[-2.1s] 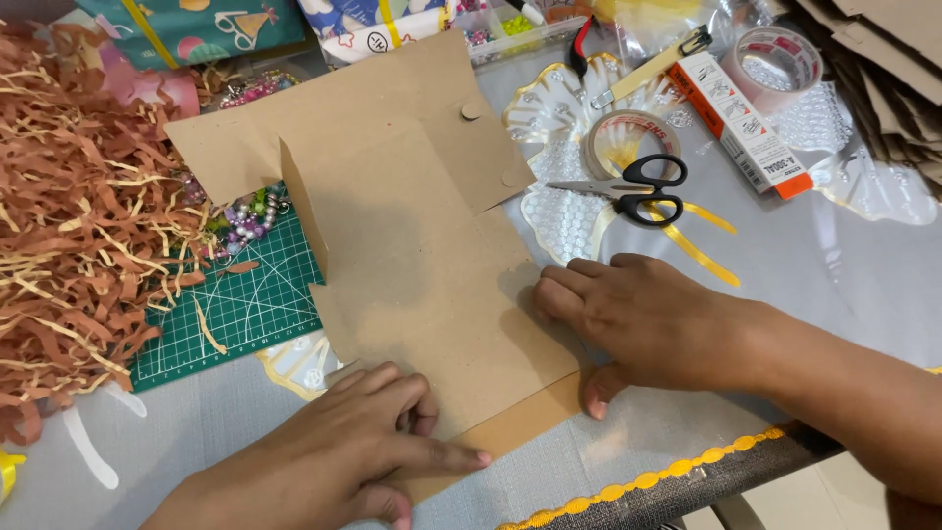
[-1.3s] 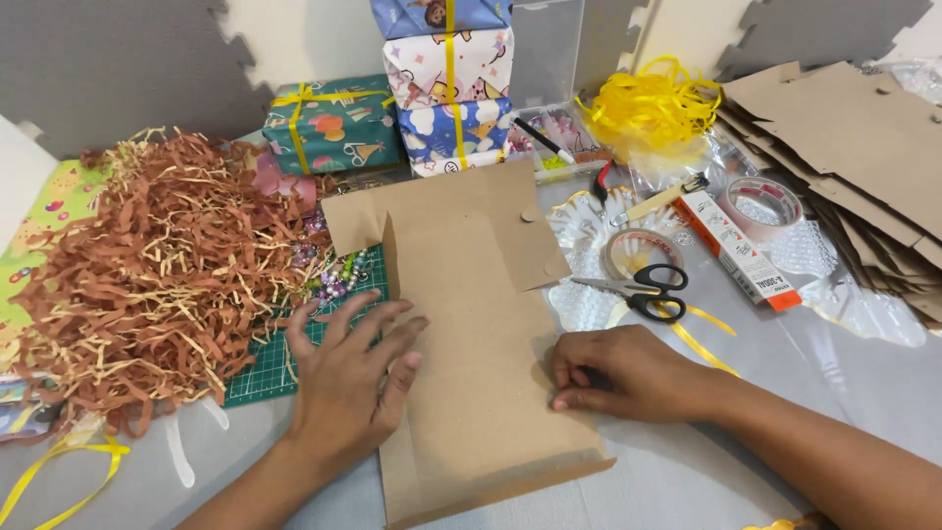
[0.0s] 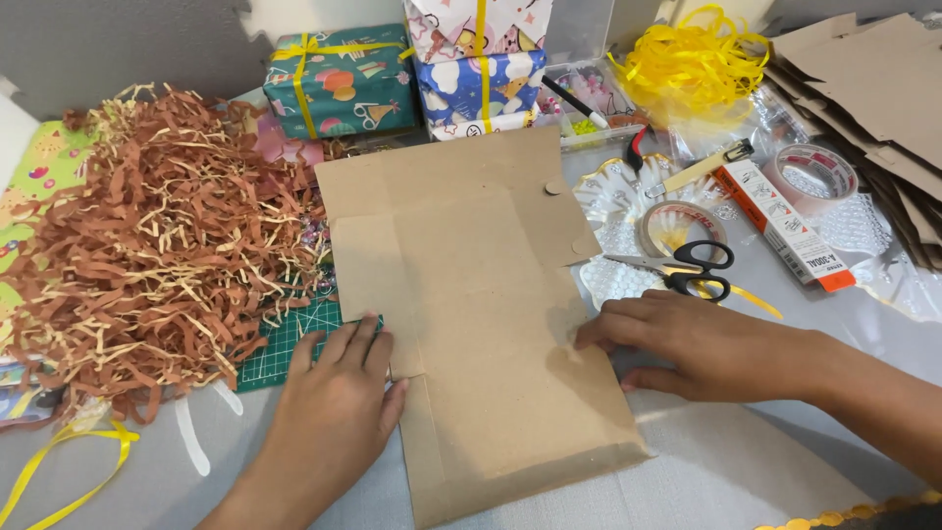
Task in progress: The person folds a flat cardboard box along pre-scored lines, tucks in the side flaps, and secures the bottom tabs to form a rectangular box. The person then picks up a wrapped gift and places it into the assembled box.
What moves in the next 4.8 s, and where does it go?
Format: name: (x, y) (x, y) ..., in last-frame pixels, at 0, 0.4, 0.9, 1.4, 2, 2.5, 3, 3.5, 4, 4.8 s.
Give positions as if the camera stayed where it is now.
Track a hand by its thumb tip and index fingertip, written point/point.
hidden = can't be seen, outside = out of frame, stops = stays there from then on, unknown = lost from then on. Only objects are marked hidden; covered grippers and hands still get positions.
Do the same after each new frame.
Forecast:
left hand: (401, 383)/(389, 341) (402, 377)/(388, 335) (538, 470)/(558, 427) (537, 450)/(580, 445) (534, 455)/(580, 455) (532, 494)/(590, 484) (347, 403)/(439, 347) (336, 386)/(444, 351) (397, 355)/(409, 322) (413, 374)/(410, 336)
right hand: (616, 388)/(583, 352) (590, 408)/(571, 389) (554, 419)/(565, 400) (543, 390)/(564, 353) (541, 336)/(568, 333) (542, 336)/(571, 334) (565, 321)/(560, 317) (584, 309)/(577, 313) (571, 323)/(539, 309) (562, 354)/(523, 317)

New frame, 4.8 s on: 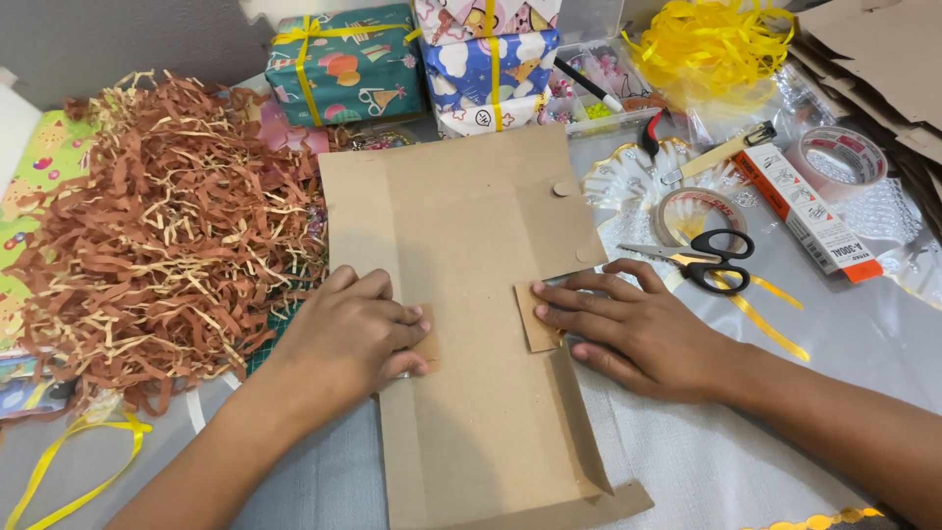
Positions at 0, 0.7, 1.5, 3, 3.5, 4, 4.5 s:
left hand: (424, 369)/(421, 331) (417, 361)/(414, 355) (424, 353)/(419, 351) (416, 384)/(406, 352) (414, 384)/(415, 333) (422, 385)/(403, 349) (431, 408)/(434, 385)
right hand: (576, 349)/(536, 312) (579, 356)/(530, 335) (580, 362)/(528, 333) (584, 345)/(536, 311) (577, 345)/(536, 312) (575, 347)/(536, 313) (573, 333)/(538, 320)

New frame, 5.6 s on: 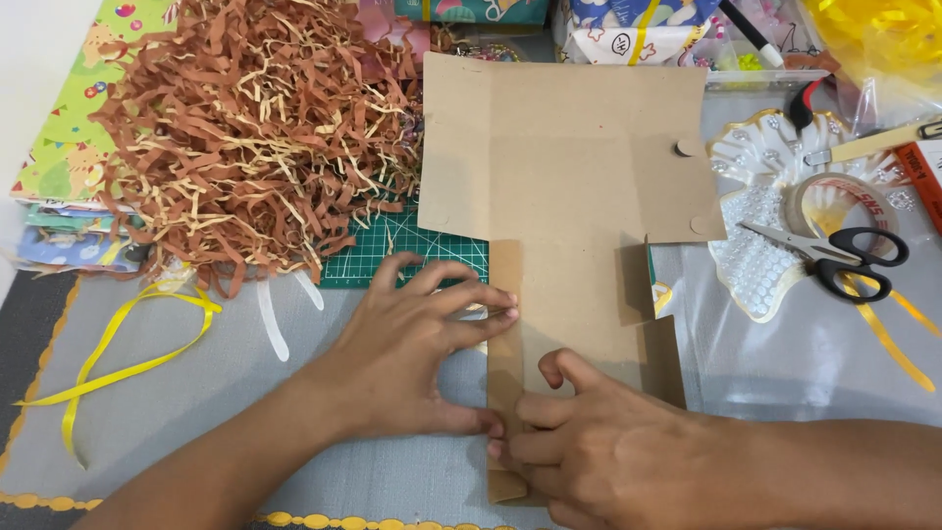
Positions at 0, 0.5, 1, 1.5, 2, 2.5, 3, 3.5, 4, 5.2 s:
flat brown cardboard box blank: (567, 250) (568, 251) (565, 252) (566, 257) (575, 255) (572, 244) (568, 246) (568, 245) (573, 272) (580, 271)
left hand: (500, 432)/(515, 324) (494, 453)/(517, 320) (516, 390)/(538, 296) (523, 452)/(538, 292) (549, 475)/(539, 391) (560, 440)/(595, 389) (608, 459)/(642, 431) (619, 508)/(680, 487) (556, 432)/(525, 419) (540, 496)/(529, 488)
right hand: (531, 488)/(501, 451) (570, 484)/(507, 466) (628, 312)/(671, 297) (625, 313)/(669, 295) (687, 396)/(684, 383) (648, 404)/(638, 391) (669, 366)/(646, 358) (664, 367)/(645, 359) (662, 480)/(599, 428) (671, 445)/(694, 390)

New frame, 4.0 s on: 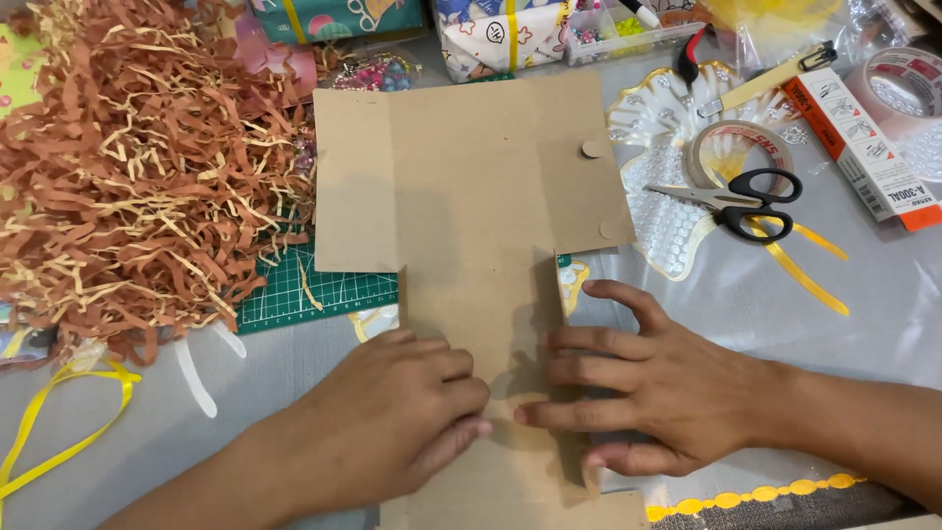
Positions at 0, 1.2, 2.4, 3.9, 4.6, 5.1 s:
flat brown cardboard box blank: (478, 268) (495, 263) (520, 245) (506, 268) (679, 134) (590, 238)
left hand: (489, 430)/(459, 423) (495, 493)/(484, 488) (512, 464)/(525, 449) (360, 513)/(342, 503) (237, 268)/(265, 249) (373, 390)/(413, 352)
right hand: (590, 457)/(524, 418) (601, 419)/(618, 359) (575, 497)/(557, 467) (657, 368)/(576, 329) (800, 196)/(766, 169) (652, 436)/(601, 309)

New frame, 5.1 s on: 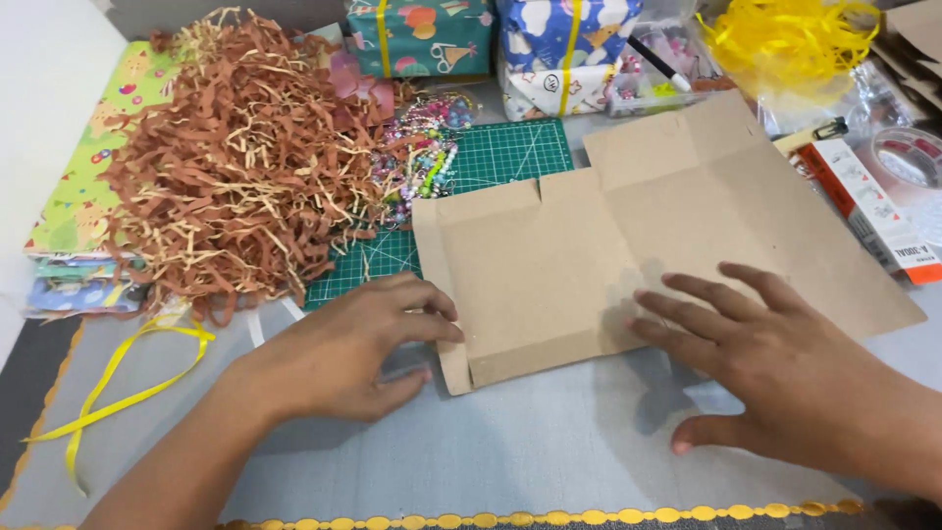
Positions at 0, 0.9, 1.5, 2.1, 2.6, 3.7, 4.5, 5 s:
flat brown cardboard box blank: (626, 258) (605, 242) (609, 241) (617, 244) (611, 243) (615, 248) (625, 252) (627, 250)
left hand: (422, 371)/(460, 342) (447, 340)/(454, 320) (452, 366)/(422, 314) (432, 272)/(400, 227) (413, 243)/(405, 202) (443, 286)/(433, 230) (443, 270)/(431, 251) (420, 255)/(431, 238)
right hand: (669, 449)/(631, 322) (493, 384)/(476, 351) (482, 375)/(454, 357) (488, 378)/(455, 359) (485, 380)/(456, 361) (483, 385)/(452, 361) (491, 391)/(455, 365) (488, 395)/(456, 361)

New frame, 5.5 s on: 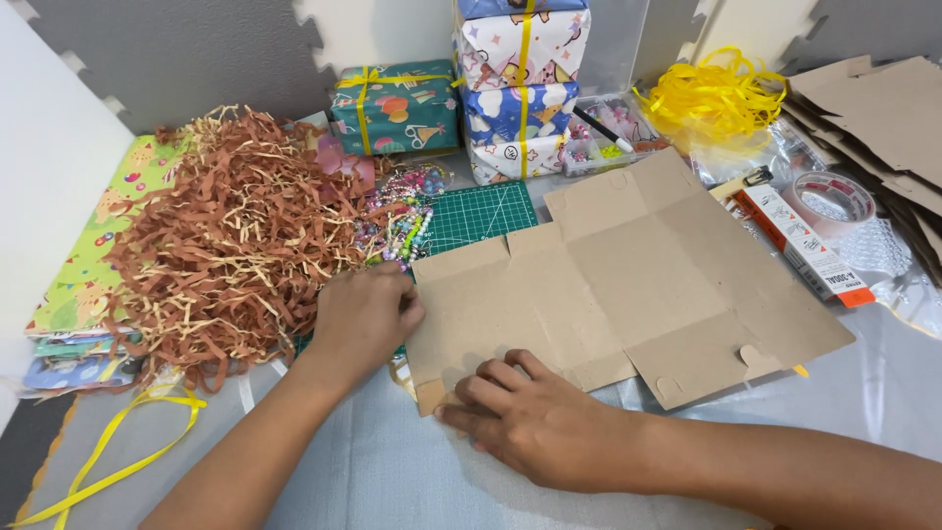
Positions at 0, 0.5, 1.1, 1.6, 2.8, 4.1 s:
left hand: (410, 302)/(404, 312) (416, 288)/(400, 299) (400, 292)/(415, 282) (399, 306)/(411, 264) (457, 344)/(439, 281) (452, 338)/(438, 287)
right hand: (474, 442)/(438, 411) (470, 443)/(437, 413) (474, 445)/(436, 412) (469, 400)/(455, 391) (489, 272)/(476, 280) (550, 275)/(536, 278)

